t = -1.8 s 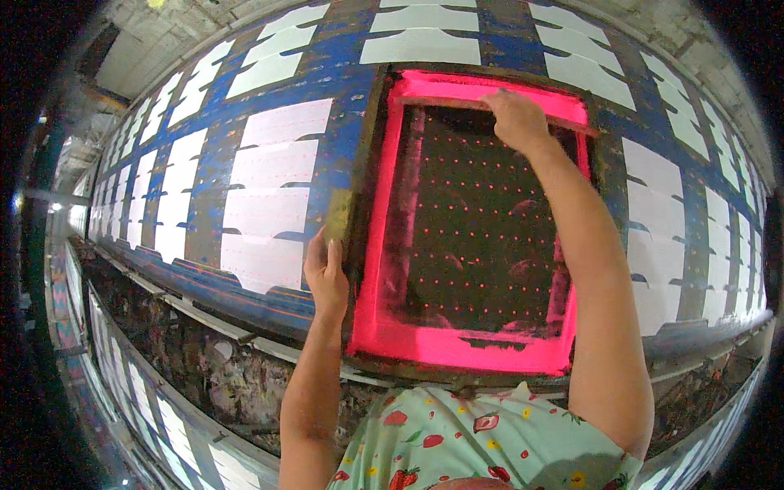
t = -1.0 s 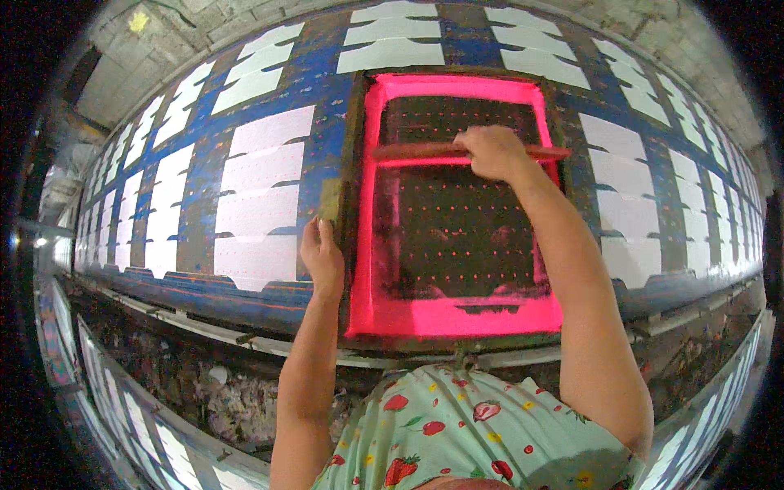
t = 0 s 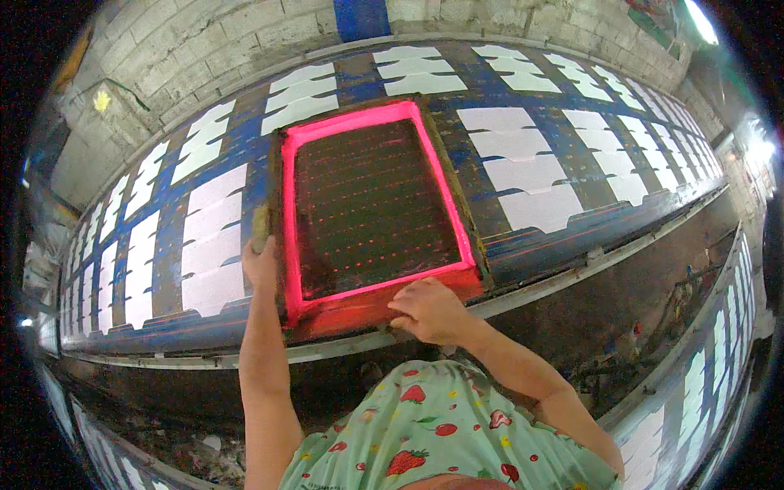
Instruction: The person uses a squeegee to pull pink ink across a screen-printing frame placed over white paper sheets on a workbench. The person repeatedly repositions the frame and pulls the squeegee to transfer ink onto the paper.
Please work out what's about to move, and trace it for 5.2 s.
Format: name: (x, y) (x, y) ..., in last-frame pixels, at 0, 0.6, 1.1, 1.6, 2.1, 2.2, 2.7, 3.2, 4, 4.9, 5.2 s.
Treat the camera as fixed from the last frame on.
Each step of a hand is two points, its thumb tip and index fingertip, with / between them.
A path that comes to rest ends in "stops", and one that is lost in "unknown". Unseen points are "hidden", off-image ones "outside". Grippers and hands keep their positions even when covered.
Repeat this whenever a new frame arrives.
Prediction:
screen-printing frame with pink ink: (374, 208) (372, 208) (379, 199) (458, 174) (525, 169) (528, 170) (518, 181) (523, 171) (519, 173) stops
red wooden squeegee: (390, 304) (392, 312) (396, 308) (491, 270) (553, 259) (557, 258) (567, 251) (566, 238) (520, 154) (499, 114) (526, 157)
left hand: (272, 238)/(260, 239) (269, 242)/(262, 244) (266, 241)/(261, 245) (346, 208)/(334, 209) (438, 197)/(422, 198) (442, 197)/(427, 198) (448, 195)/(431, 197) (446, 189)/(427, 189) (445, 196)/(427, 193) (441, 203)/(425, 200) (441, 196)/(425, 195)
right hand: (398, 322)/(398, 300) (481, 269)/(483, 261) (494, 251)/(493, 246) (559, 220)/(556, 219) (601, 220)/(597, 220) (602, 221)/(598, 221) (583, 262)/(573, 243) (576, 241)/(561, 233) (523, 155)/(511, 147) (500, 114)/(493, 112) (528, 158)/(520, 156)

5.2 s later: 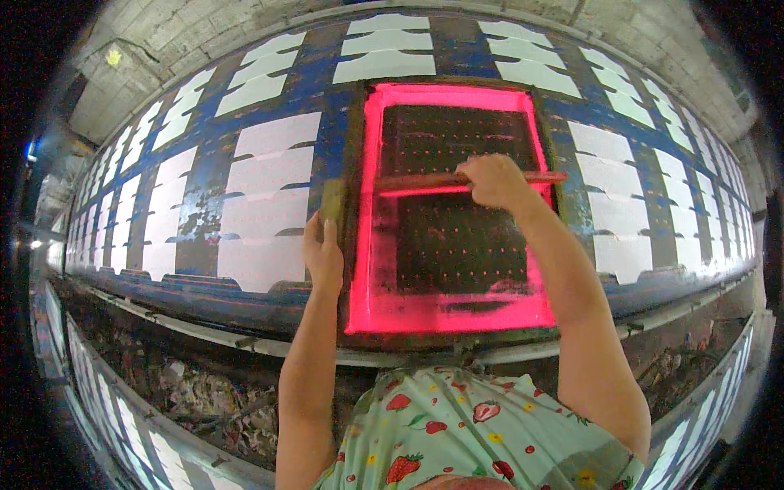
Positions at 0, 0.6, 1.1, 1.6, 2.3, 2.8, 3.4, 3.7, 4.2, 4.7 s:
screen-printing frame with pink ink: (453, 205) (463, 211) (457, 203) (467, 205) (512, 201) (598, 210) (625, 214) (603, 212) (614, 214) (614, 212)
red wooden squeegee: (473, 181) (469, 316) (481, 331) (458, 324) (507, 324) (598, 312) (621, 309) (634, 307) (631, 293) (629, 277)
left hand: (329, 220)/(321, 211) (350, 212)/(326, 204) (337, 214)/(316, 217) (332, 216)/(322, 216) (359, 211)/(348, 204) (509, 215)/(492, 210) (546, 218)/(526, 211) (542, 218)/(523, 213) (548, 210)/(527, 205) (545, 212)/(526, 205)
right hand: (473, 183)/(465, 177) (462, 328)/(460, 308) (521, 332)/(527, 314) (552, 302)/(555, 286) (596, 285)/(596, 273) (644, 281)/(644, 274) (660, 287)/(665, 274) (640, 318)/(638, 304) (642, 300)/(632, 290) (635, 280)/(629, 267)

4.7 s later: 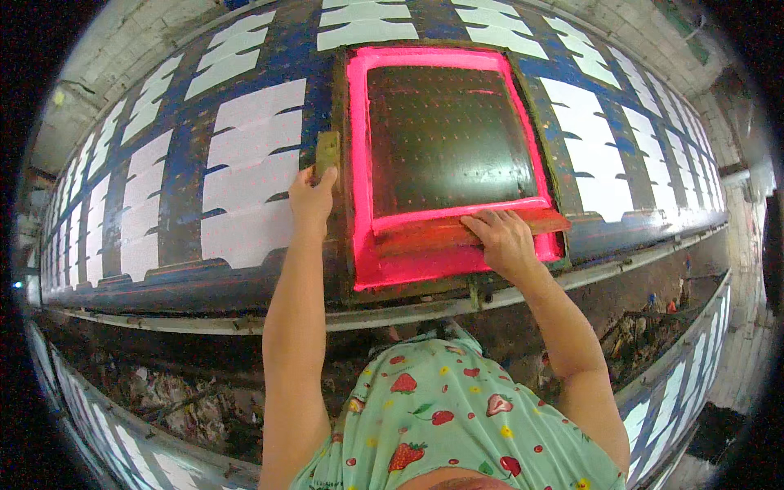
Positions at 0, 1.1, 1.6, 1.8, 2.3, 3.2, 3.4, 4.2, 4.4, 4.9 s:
screen-printing frame with pink ink: (448, 153) (436, 150) (444, 156) (447, 155) (452, 162) (457, 155) (453, 156) (546, 145) (571, 151) (595, 156)
red wooden squeegee: (472, 230) (438, 61) (459, 139) (465, 198) (474, 270) (462, 274) (465, 278) (558, 253) (582, 251) (607, 249)
left hand: (333, 170)/(321, 168) (322, 188)/(314, 187) (322, 177)/(310, 177) (330, 172)/(314, 169) (339, 168)/(320, 165) (326, 174)/(312, 176) (325, 180)/(313, 183) (438, 151)/(421, 149) (488, 155)/(470, 153) (534, 161)/(521, 161)
right hand: (485, 235)/(469, 218) (444, 61)/(434, 55) (467, 141)/(453, 136) (477, 200)/(464, 193) (463, 289)/(467, 261) (548, 239)/(544, 228) (552, 235)/(547, 228) (613, 214)/(607, 211) (625, 217)/(620, 214) (640, 222)/(637, 216)

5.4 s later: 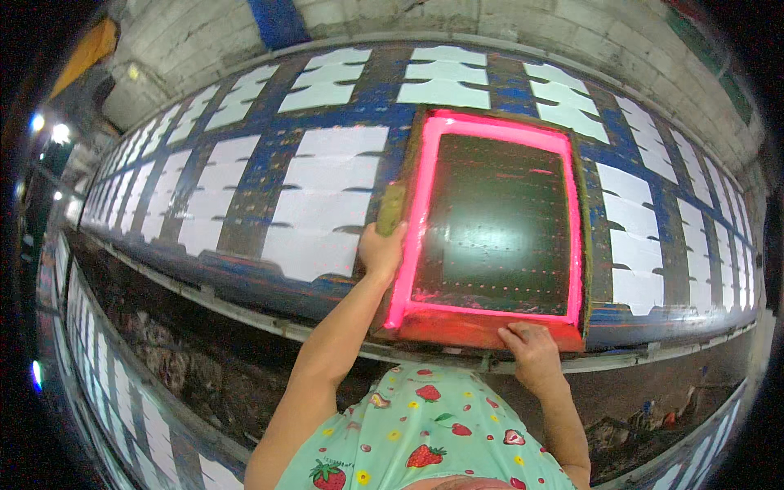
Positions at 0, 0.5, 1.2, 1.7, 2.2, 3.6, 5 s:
screen-printing frame with pink ink: (496, 224) (486, 224) (494, 222) (490, 220) (493, 226) (507, 232) (592, 236)
red wooden squeegee: (490, 331) (497, 336) (505, 196) (506, 132) (509, 170) (484, 334) (586, 336)
left hand: (404, 224)/(390, 228) (398, 220)/(386, 212) (383, 227)/(377, 218) (373, 232)/(371, 229) (373, 224)/(375, 235) (384, 220)/(374, 216) (492, 225)/(479, 218)
right hand: (516, 349)/(504, 332) (512, 345)/(498, 329) (509, 199)/(500, 189) (510, 135)/(500, 126) (513, 172)/(504, 166) (578, 323)/(585, 308) (641, 313)/(640, 305)

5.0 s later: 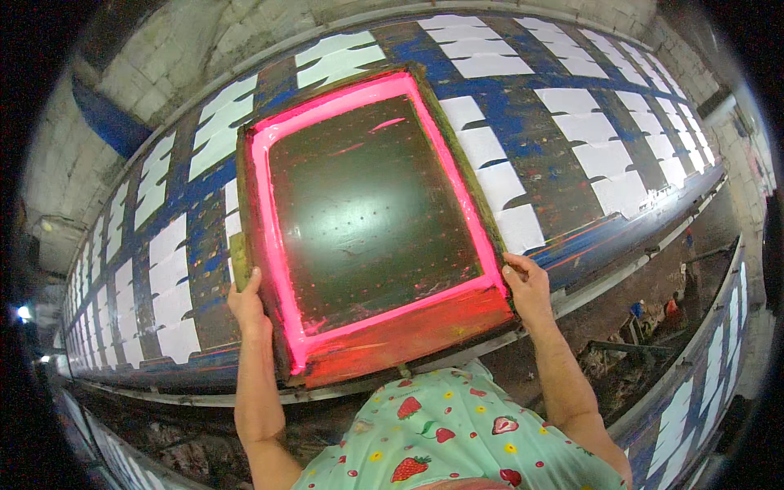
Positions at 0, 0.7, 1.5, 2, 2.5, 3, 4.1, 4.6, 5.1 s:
screen-printing frame with pink ink: (370, 218) (466, 190) (460, 205) (460, 201) (450, 194) (444, 191) (463, 204) (453, 198) (466, 196)
red wooden squeegee: (409, 336) (505, 307) (509, 287) (494, 268) (438, 125) (422, 96) (506, 292) (522, 304) (491, 307)
left hand: (257, 269)/(250, 265) (349, 246)/(336, 245) (353, 237)/(337, 238) (353, 241)/(336, 235) (342, 255)/(338, 250) (339, 260)/(338, 257) (359, 234)/(335, 232) (345, 239)/(334, 240) (346, 242)/(335, 246)
right hand: (504, 270)/(504, 257) (575, 251)/(574, 241) (521, 293)/(503, 282) (504, 272)/(486, 257) (442, 128)/(427, 120) (427, 96)/(415, 92) (508, 303)/(496, 289) (562, 293)/(562, 276) (571, 253)/(567, 238)

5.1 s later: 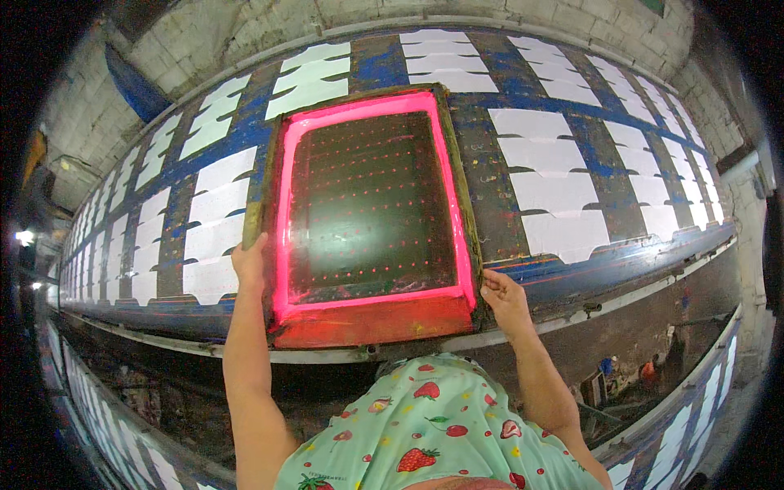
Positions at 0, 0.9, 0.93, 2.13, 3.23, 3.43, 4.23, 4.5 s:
screen-printing frame with pink ink: (370, 211) (375, 210) (376, 209) (559, 187) (557, 193) (557, 195) (548, 191) (545, 186)
red wooden squeegee: (374, 322) (374, 333) (375, 332) (575, 292) (581, 276) (577, 286) (549, 158) (533, 119)
left hand: (264, 234)/(260, 236) (262, 239)/(260, 239) (261, 239)/(259, 239) (458, 206)/(443, 202) (462, 194)/(457, 192) (460, 195)/(458, 192) (451, 212)/(444, 204) (453, 215)/(448, 209)
right hand: (481, 290)/(484, 273) (503, 286)/(500, 277) (506, 284)/(503, 275) (627, 256)/(628, 245) (595, 279)/(577, 270) (593, 289)/(574, 277) (553, 162)/(539, 148) (537, 123)/(523, 112)

